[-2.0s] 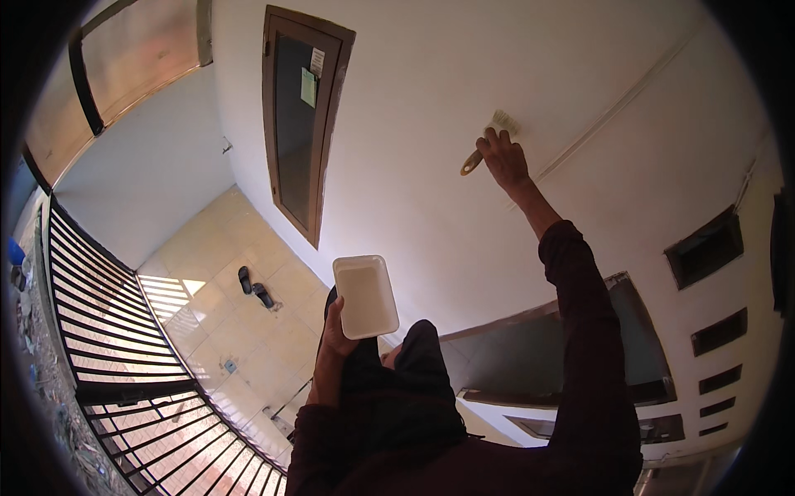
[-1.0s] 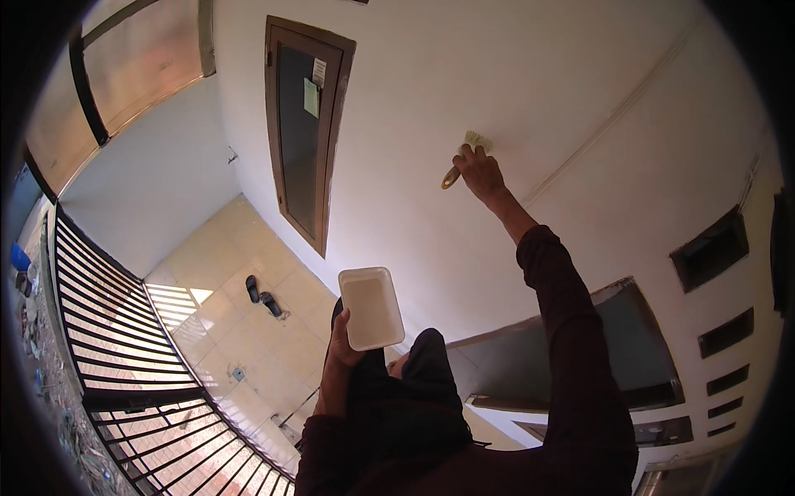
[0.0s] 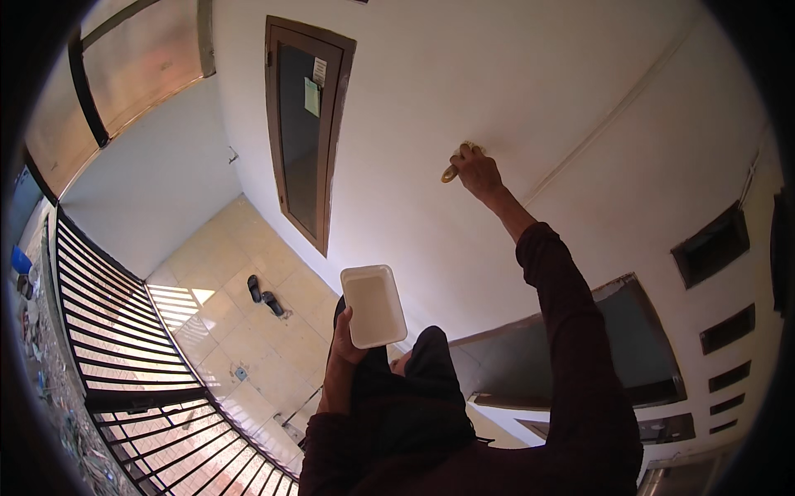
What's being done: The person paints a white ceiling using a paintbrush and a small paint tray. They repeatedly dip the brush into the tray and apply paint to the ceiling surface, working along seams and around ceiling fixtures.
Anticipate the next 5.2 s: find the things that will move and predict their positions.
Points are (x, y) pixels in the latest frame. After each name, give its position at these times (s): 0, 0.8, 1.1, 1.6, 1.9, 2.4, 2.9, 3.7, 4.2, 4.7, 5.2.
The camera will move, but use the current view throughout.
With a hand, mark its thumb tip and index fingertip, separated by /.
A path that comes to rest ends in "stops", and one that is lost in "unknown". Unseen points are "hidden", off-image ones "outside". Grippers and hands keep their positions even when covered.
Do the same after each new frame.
yellow-handled paintbrush: (461, 160) (538, 95) (504, 117) (534, 50) (497, 100) (544, 27) (473, 144) (543, 104) (525, 135) (486, 187) (398, 286)
right hand: (462, 163)/(459, 160) (535, 106)/(531, 100) (506, 124)/(506, 115) (540, 55)/(535, 47) (496, 107)/(493, 102) (543, 34)/(543, 24) (476, 149)/(472, 145) (543, 112)/(537, 104) (527, 141)/(522, 132) (484, 188)/(480, 177) (394, 290)/(396, 281)

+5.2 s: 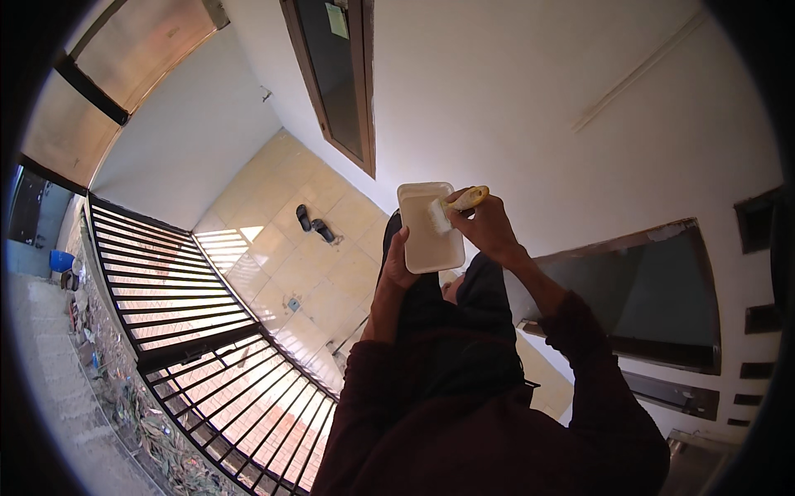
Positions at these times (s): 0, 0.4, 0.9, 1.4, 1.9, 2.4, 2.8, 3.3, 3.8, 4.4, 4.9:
yellow-handled paintbrush: (455, 206) (476, 222) (589, 152) (661, 71) (639, 71) (573, 139) (639, 80) (617, 78) (669, 34) (615, 61) hidden
right hand: (451, 210)/(453, 200) (489, 217)/(482, 215) (592, 157)/(591, 145) (654, 68)/(661, 62) (630, 77)/(637, 66) (566, 145)/(571, 134) (633, 82)/(637, 70) (617, 91)/(610, 76) (668, 40)/(665, 26) (620, 61)/(614, 48) unknown

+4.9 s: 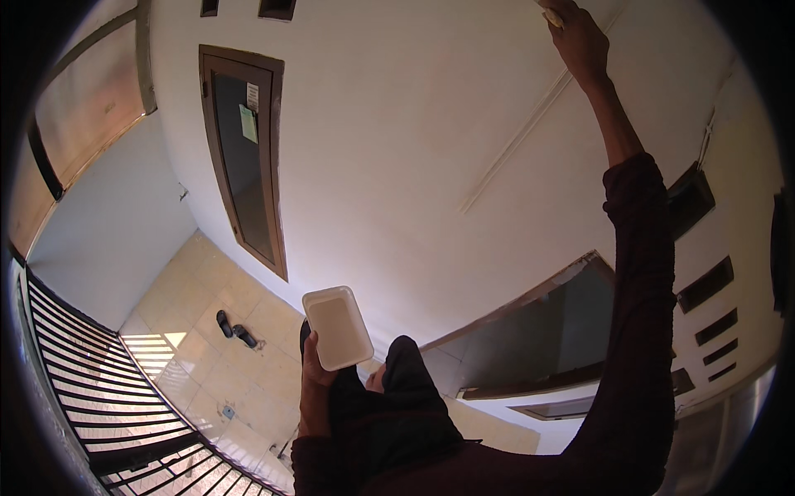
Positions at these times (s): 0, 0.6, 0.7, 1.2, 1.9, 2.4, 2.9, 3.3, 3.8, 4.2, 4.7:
yellow-handled paintbrush: (549, 14) (477, 75) (498, 42) (463, 56) outside (422, 61) outside (454, 71) outside (468, 87) (375, 301)
right hand: (550, 20)/(547, 10) (481, 80)/(481, 71) (493, 46)/(500, 39) (465, 65)/(457, 57) outside (426, 63)/(425, 59) outside (459, 77)/(452, 70) outside (476, 90)/(467, 82) (370, 304)/(374, 293)

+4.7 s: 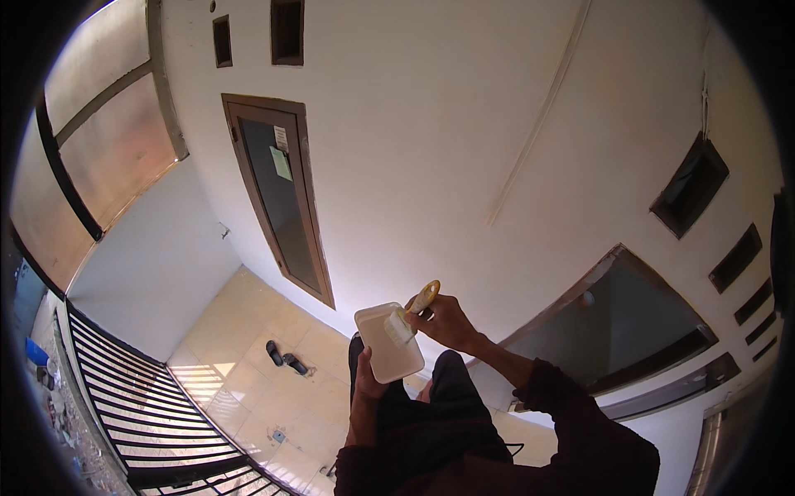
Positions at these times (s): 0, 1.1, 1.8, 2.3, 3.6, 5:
yellow-handled paintbrush: (411, 314) (435, 307) (445, 139) (452, 114) (416, 170) (476, 69)
right hand: (406, 316)/(410, 307) (447, 300)/(441, 300) (442, 142)/(443, 130) (457, 122)/(446, 114) (423, 168)/(420, 162) (477, 76)/(471, 64)

